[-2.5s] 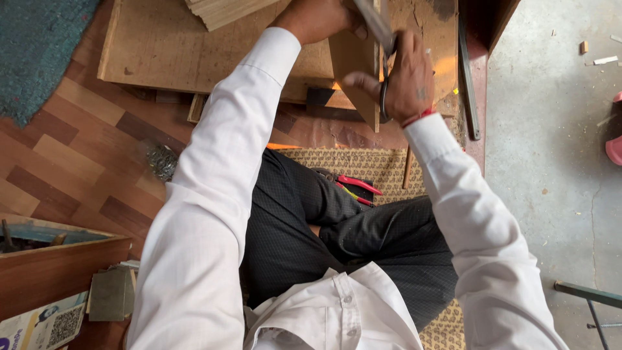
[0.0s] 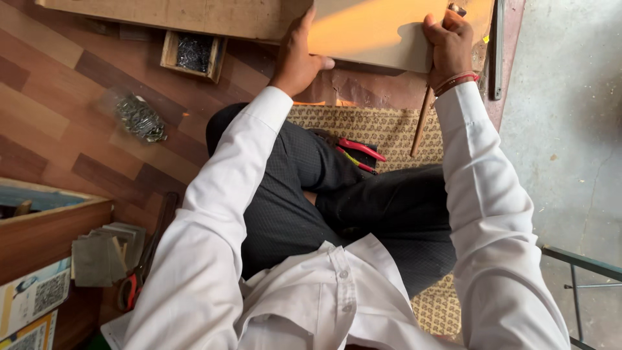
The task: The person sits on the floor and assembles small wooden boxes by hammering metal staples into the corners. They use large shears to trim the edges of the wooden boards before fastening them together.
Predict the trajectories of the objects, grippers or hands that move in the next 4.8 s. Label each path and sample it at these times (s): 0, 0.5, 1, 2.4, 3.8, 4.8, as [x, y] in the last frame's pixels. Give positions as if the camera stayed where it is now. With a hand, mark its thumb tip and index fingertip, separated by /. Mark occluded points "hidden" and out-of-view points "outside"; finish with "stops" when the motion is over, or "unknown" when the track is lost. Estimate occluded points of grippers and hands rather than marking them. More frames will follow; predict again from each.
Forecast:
tan wooden board: [374, 29] [365, 39] [371, 21] [360, 35] stops
small metal hanger clip: hidden hidden hidden [224, 123] [366, 55] [365, 57]
right hand: outside/[424, 5] [403, 51]/[404, 31] [397, 54]/[400, 37] [367, 107]/[368, 100] [371, 39]/[369, 45] [370, 43]/[369, 48]

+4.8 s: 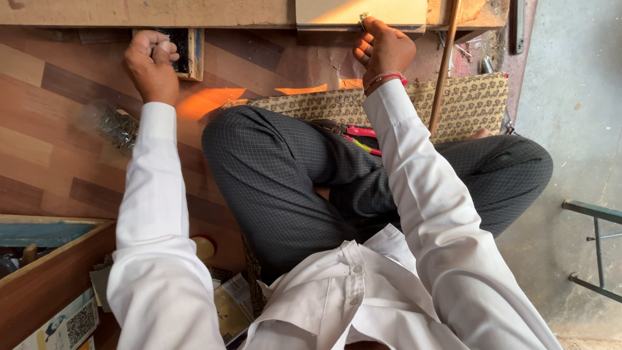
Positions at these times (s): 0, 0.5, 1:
left hand: [166, 31]/[171, 27] outside/[278, 7] outside/[369, 3]

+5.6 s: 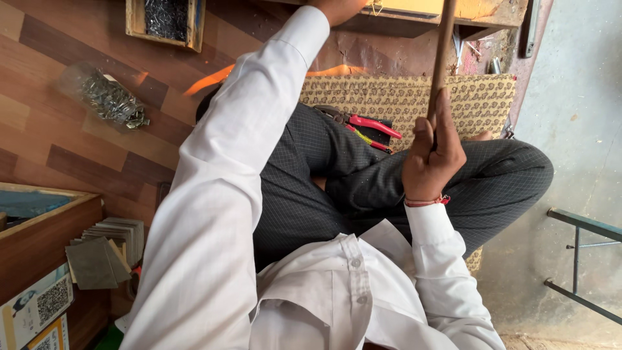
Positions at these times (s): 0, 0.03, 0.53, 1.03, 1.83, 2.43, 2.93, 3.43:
small hammer with wooden handle: [442, 51] [443, 52] [413, 59] [420, 62] [396, 61] [394, 54] [406, 57] [408, 63]
right hand: [427, 123]/[447, 99] [423, 123]/[442, 98] [414, 125]/[427, 98] [413, 129]/[420, 96] [385, 119]/[401, 90] [382, 117]/[399, 88] [402, 122]/[413, 95] [398, 120]/[406, 96]

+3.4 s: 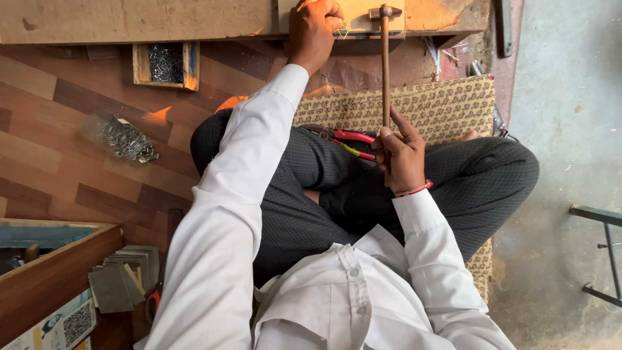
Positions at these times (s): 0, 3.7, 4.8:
tan wooden board: [354, 12] hidden [336, 32]
small hammer with wooden handle: [386, 76] [428, 62] [374, 82]
small metal hanger clip: [342, 31] hidden [351, 40]
right hand: [383, 130]/[389, 106] [416, 129]/[428, 97] [389, 143]/[393, 118]

